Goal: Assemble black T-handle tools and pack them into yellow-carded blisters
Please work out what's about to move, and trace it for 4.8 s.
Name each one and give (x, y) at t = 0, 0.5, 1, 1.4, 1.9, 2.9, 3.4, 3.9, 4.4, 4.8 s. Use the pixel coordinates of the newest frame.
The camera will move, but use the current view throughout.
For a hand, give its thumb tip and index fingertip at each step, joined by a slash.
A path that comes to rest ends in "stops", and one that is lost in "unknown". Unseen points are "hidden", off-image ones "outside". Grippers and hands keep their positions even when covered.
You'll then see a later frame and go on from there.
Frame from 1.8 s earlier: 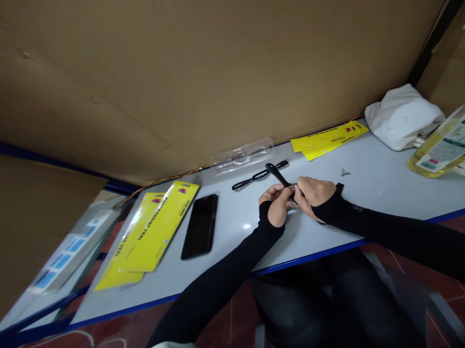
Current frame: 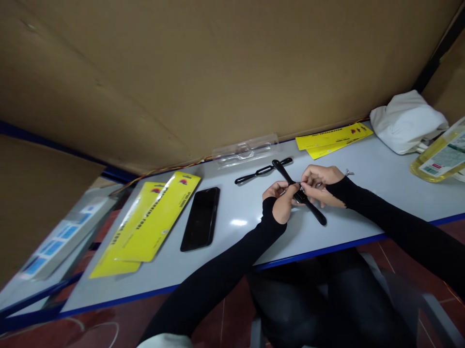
right hand: (299, 190)/(303, 186) (299, 189)/(310, 189) (299, 194)/(302, 185) (292, 193)/(309, 187) (301, 187)/(311, 194) (294, 187)/(301, 189) (296, 189)/(296, 190) (304, 189)/(307, 191) (303, 191)/(297, 188) (301, 190)/(297, 191)

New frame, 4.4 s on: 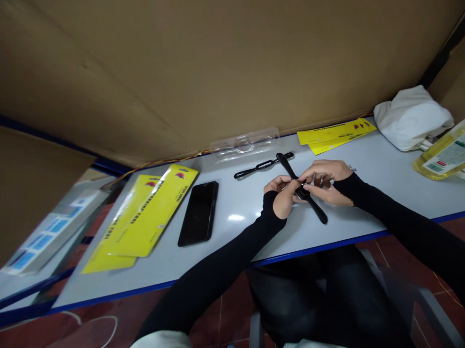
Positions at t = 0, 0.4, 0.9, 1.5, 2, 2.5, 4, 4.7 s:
right hand: (305, 186)/(299, 183) (303, 186)/(299, 187) (301, 193)/(298, 184) (302, 190)/(308, 185) (298, 189)/(313, 182) (297, 188)/(315, 182) (299, 189)/(311, 184) (297, 188)/(309, 184)

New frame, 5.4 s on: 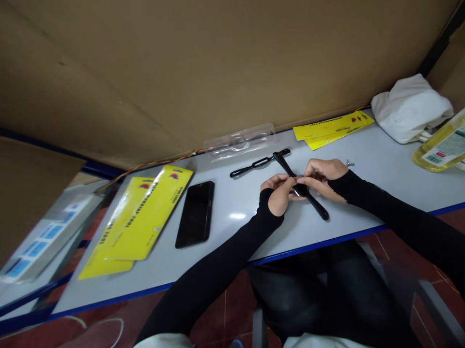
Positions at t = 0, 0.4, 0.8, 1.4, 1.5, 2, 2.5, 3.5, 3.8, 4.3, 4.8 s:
right hand: (294, 181)/(308, 182) (299, 180)/(299, 182) (300, 189)/(306, 184) (298, 193)/(311, 186) (300, 192)/(310, 186) (302, 173)/(304, 172) (302, 181)/(302, 182) (306, 179)/(305, 185) (302, 182)/(304, 186) (305, 187)/(303, 185) (304, 188)/(300, 179)

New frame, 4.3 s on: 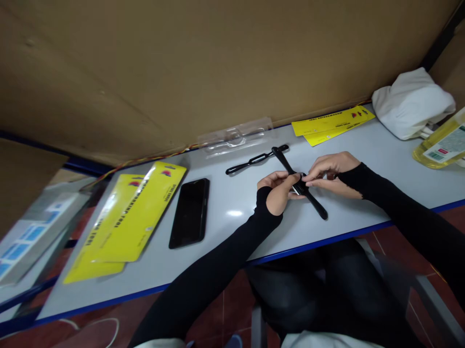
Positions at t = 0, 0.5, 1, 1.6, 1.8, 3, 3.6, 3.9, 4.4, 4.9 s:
black two-handled spokeshave tool: (300, 186) (301, 186) (304, 189) (304, 189) (303, 190) (305, 191) stops
left hand: (301, 174)/(293, 176) (303, 175)/(293, 177) (308, 179)/(295, 179) (307, 177)/(295, 179) (308, 177)/(295, 179) (310, 180)/(296, 180) (315, 183)/(298, 182) (312, 180)/(300, 181) stops
right hand: (305, 184)/(303, 183) (304, 185)/(300, 176) (305, 187)/(307, 183) (303, 186)/(316, 186) (305, 184)/(318, 192) (302, 186)/(314, 186) (309, 182)/(312, 182) (309, 183)/(317, 184) (310, 191)/(310, 187) (306, 189)/(312, 189)

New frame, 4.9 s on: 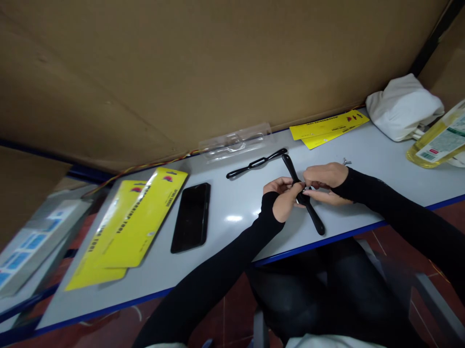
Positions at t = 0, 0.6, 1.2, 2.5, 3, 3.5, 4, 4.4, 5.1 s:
black two-handled spokeshave tool: (303, 195) (305, 200) (302, 195) (308, 187) (311, 189) (311, 187) (308, 187) (309, 189) (307, 183)
left hand: (308, 183)/(297, 184) (310, 190)/(306, 191) (308, 184)/(302, 185) (302, 181)/(304, 177) (307, 182)/(310, 178) (307, 180)/(310, 178) (309, 176)/(311, 178) (308, 178)/(312, 178) (306, 175)/(303, 173)
right hand: (304, 190)/(311, 190) (308, 192)/(306, 196) (304, 190)/(306, 188) (309, 185)/(304, 184) (316, 188)/(308, 183) (310, 183)/(309, 183) (314, 182)/(308, 185) (316, 184)/(310, 183) (312, 179)/(310, 179)

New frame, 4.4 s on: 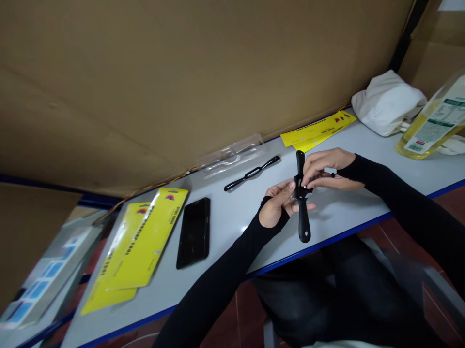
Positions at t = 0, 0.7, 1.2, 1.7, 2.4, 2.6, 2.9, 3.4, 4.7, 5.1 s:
black two-handled spokeshave tool: (302, 192) (301, 187) (301, 185) (288, 172) (280, 175) (283, 175) (280, 174) (281, 180) (280, 169) (281, 171)
left hand: (298, 182)/(304, 181) (297, 179)/(297, 177) (299, 176)/(294, 173) (283, 163)/(282, 165) (280, 172)/(284, 169) (283, 177)/(285, 169) (284, 179)/(283, 172) (284, 178)/(289, 179) (286, 166)/(283, 165) (287, 167)/(282, 165)
right hand: (306, 187)/(301, 187) (304, 182)/(303, 183) (299, 181)/(300, 177) (284, 165)/(288, 168) (282, 174)/(277, 174) (285, 174)/(283, 177) (286, 176)/(280, 173) (284, 177)/(278, 183) (286, 167)/(283, 171) (285, 167)/(284, 171)

